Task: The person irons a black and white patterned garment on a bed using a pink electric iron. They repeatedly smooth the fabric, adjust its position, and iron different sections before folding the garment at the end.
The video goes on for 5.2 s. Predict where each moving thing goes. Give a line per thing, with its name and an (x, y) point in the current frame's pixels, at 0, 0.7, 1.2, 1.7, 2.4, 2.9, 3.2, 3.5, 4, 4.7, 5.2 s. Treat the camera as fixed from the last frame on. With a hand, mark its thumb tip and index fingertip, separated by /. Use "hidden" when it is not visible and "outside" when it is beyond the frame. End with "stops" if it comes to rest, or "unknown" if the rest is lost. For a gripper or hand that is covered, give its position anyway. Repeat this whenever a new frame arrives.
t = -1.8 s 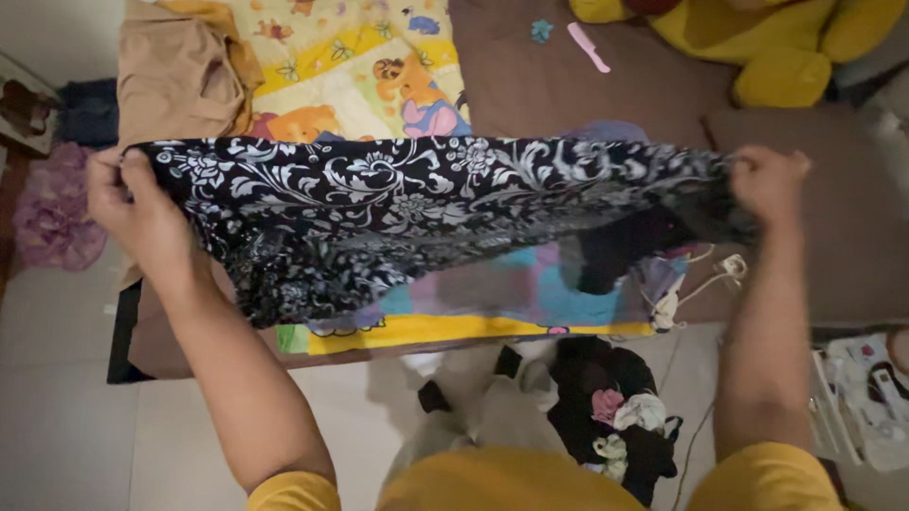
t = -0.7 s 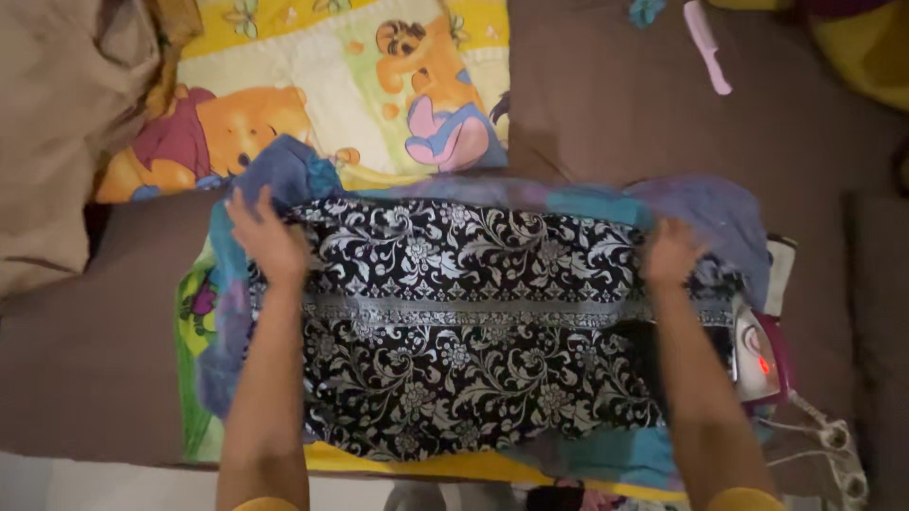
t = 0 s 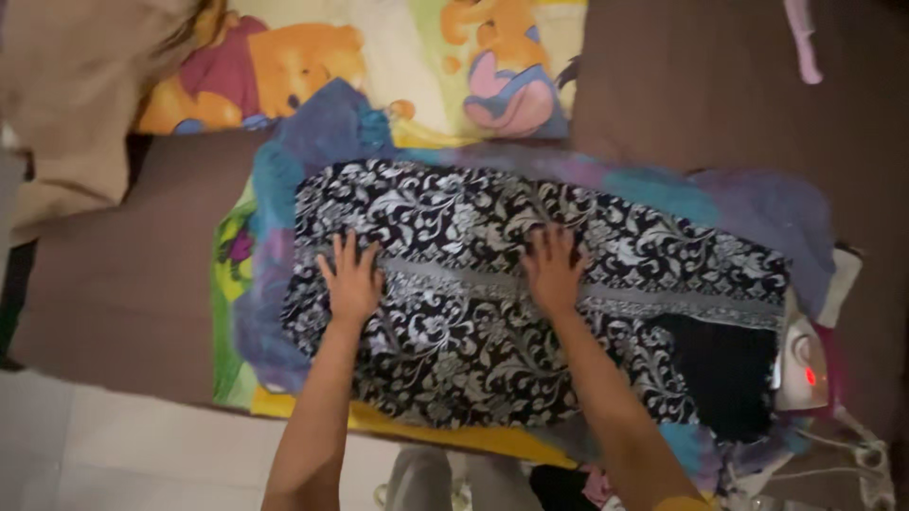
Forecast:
black and white floral patterned skirt: (525, 298) (527, 278) (518, 283) (518, 283) (521, 281) (525, 287) (518, 279) (503, 274) stops
pink and white electric iron: (804, 362) (804, 362) (804, 362) (804, 362) (804, 362) (804, 362) (804, 362) (824, 334) (901, 316) (731, 369) (601, 357)
left hand: (380, 269)/(374, 241) (313, 308)/(287, 280) (385, 326)/(377, 303) (505, 347)/(505, 324) (597, 377)/(607, 353) (623, 383)/(631, 370) (642, 396)/(647, 385) (639, 358)/(644, 342) (559, 350)/(555, 304) (524, 343)/(514, 304) (503, 350)/(493, 311)
right hand: (522, 258)/(536, 229) (425, 282)/(440, 248) (445, 327)/(434, 303) (611, 366)/(622, 346) (709, 383)/(717, 378) (730, 400)/(728, 390) (735, 399)/(728, 391) (808, 338)/(840, 319) (866, 325)/outside (735, 346)/(742, 339) (593, 354)/(597, 337)

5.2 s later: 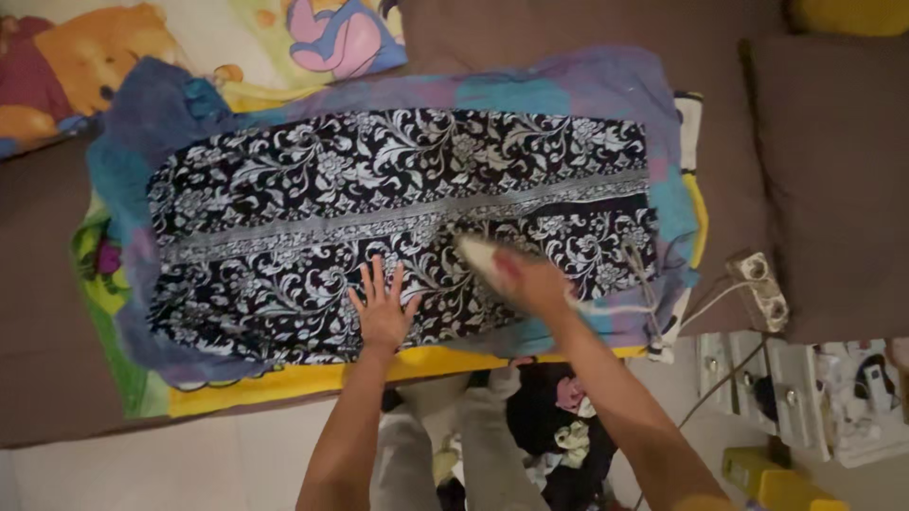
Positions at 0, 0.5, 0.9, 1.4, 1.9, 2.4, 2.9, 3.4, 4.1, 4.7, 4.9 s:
pink and white electric iron: (504, 271) (442, 299) (411, 277) (366, 266) (320, 306) (299, 280) (318, 293) (321, 332) (281, 293) (291, 272) (325, 303)
left hand: (419, 297)/(399, 263) (356, 300)/(322, 271) (315, 303)/(270, 275) (216, 310)/(181, 293) (179, 317)/(145, 304) (174, 325)/(134, 311) (178, 341)/(105, 316) (176, 341)/(119, 309) (163, 347)/(107, 314) (173, 315)/(117, 297) (220, 291)/(179, 273)
right hand: (499, 272)/(500, 256) (429, 300)/(428, 285) (393, 279)/(390, 261) (346, 266)/(345, 254) (287, 317)/(283, 302) (270, 287)/(268, 266) (290, 312)/(296, 295) (291, 355)/(285, 338) (250, 309)/(246, 288) (258, 278)/(261, 259) (293, 311)/(296, 292)

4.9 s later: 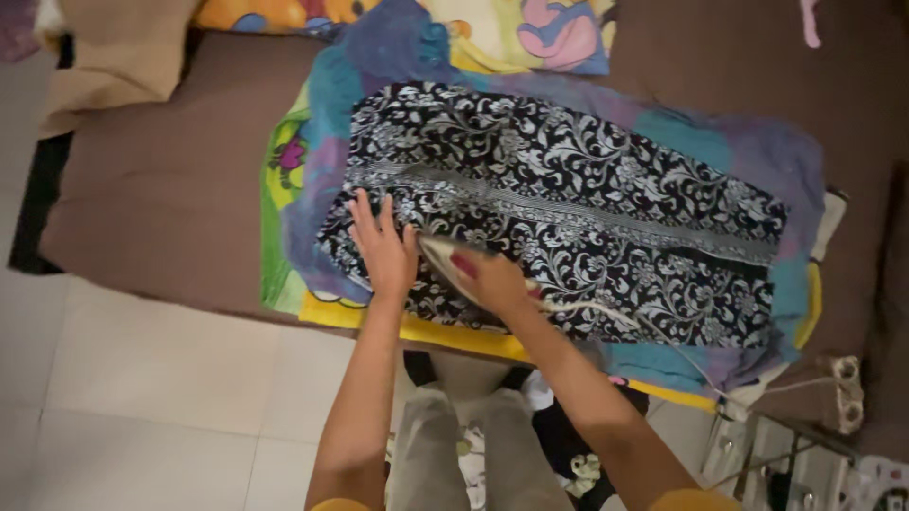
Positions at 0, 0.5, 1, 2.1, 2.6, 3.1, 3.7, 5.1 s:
black and white floral patterned skirt: (547, 216) (547, 216) (547, 216) (547, 216) (547, 216) (547, 216) (539, 227) (569, 224)
pink and white electric iron: (470, 273) (572, 256) (657, 305) (777, 327) (697, 262) (705, 331) stops
left hand: (409, 228)/(386, 198) (487, 275)/(475, 235) (511, 274)/(493, 239) (593, 287)/(584, 252) (601, 264)/(599, 239) (649, 254)/(651, 245) (654, 260)/(656, 252) (654, 247)/(650, 244)
right hand: (455, 270)/(459, 254) (570, 241)/(574, 231) (670, 292)/(681, 302) (794, 314)/(817, 310) (717, 256)/(719, 246) (717, 336)/(711, 322) (748, 271)/(746, 268) (795, 253)/(801, 249)

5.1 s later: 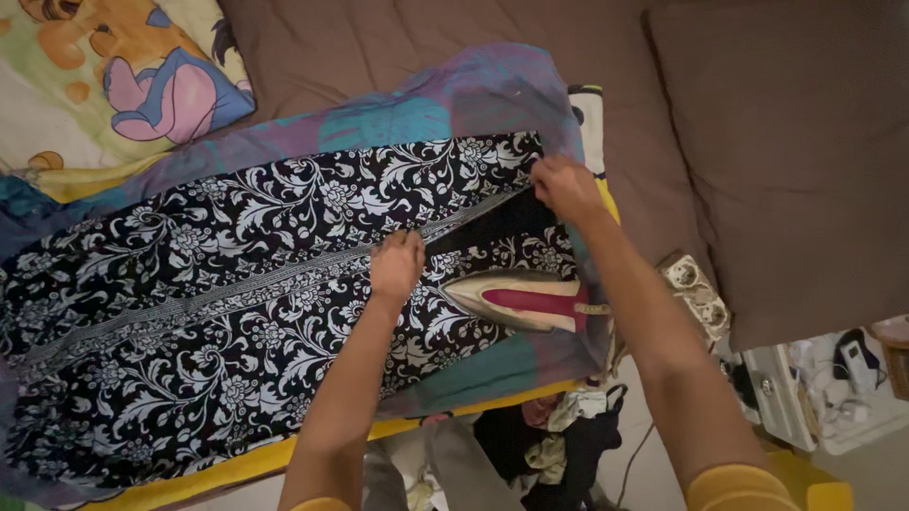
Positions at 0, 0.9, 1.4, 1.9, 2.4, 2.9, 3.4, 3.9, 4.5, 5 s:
pink and white electric iron: (518, 301) (504, 298) (510, 239) (523, 169) (516, 202) (449, 226) (479, 187) (379, 200) (380, 168) (293, 198)
left hand: (419, 247)/(415, 246) (403, 267)/(399, 258) (394, 270)/(389, 261) (412, 264)/(410, 258) (408, 263)/(409, 261) (357, 258)/(349, 250) (313, 291)/(254, 246) (294, 291)/(239, 243) (243, 309)/(181, 259) (183, 295)/(154, 272)
right hand: (538, 185)/(538, 179) (484, 318)/(495, 282) (502, 229)/(529, 226) (503, 154)/(533, 151) (497, 223)/(514, 199) (425, 246)/(442, 219) (461, 198)/(476, 177) (349, 191)/(377, 172) (347, 157)/(384, 145) (252, 202)/(284, 188)

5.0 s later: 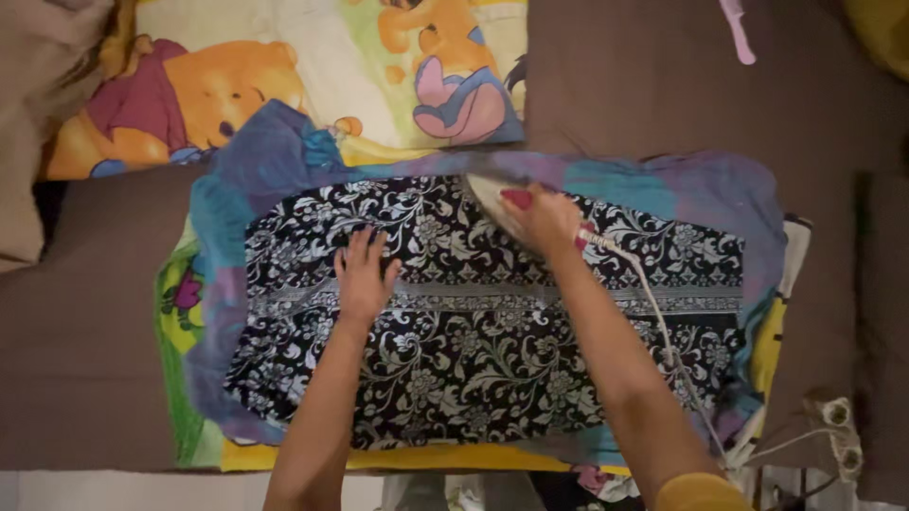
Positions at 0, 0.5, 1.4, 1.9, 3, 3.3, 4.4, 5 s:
pink and white electric iron: (517, 210) (437, 222) (394, 250) (376, 208) (551, 238) (644, 233) (756, 250) (763, 294)
left hand: (398, 262)/(381, 234) (345, 257)/(330, 230) (245, 239)/(211, 225) (268, 240)/(238, 222) (443, 242)/(430, 213) (490, 262)/(477, 231) (564, 239)/(559, 209) (499, 215)/(502, 179)
right hand: (497, 205)/(523, 200) (414, 222)/(444, 213) (364, 256)/(392, 242) (351, 206)/(384, 194) (542, 226)/(572, 229) (637, 211)/(666, 223) (752, 232)/(783, 236) (727, 244)/(755, 226)

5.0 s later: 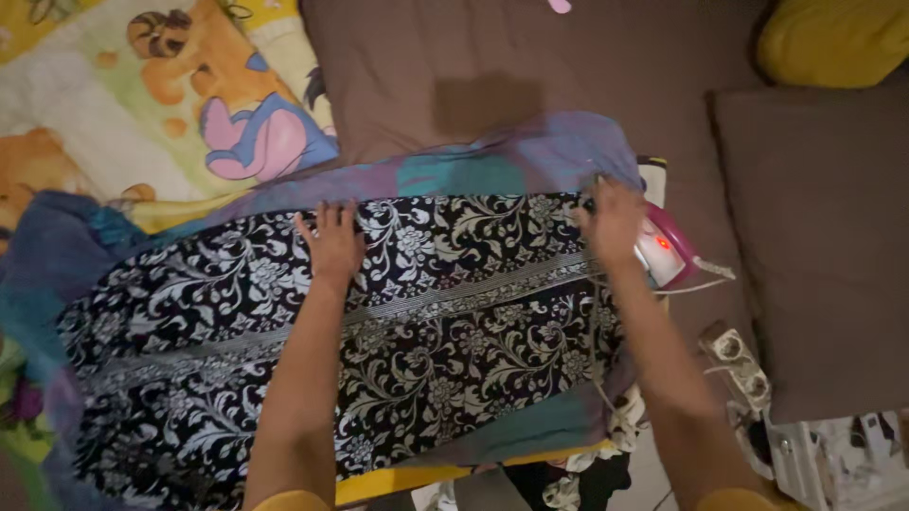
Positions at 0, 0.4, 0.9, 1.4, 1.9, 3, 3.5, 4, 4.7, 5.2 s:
black and white floral patterned skirt: (348, 329) (346, 349) (367, 407) outside outside hidden hidden hidden (335, 405) (366, 320)
left hand: (360, 239)/(350, 203) (338, 261)/(335, 255) (282, 326)/(273, 301) (270, 404)/(270, 382) outside unknown
right hand: (576, 214)/(595, 191) (359, 261)/(343, 234) (331, 345)/(322, 294) (335, 449)/(327, 373) outside unknown

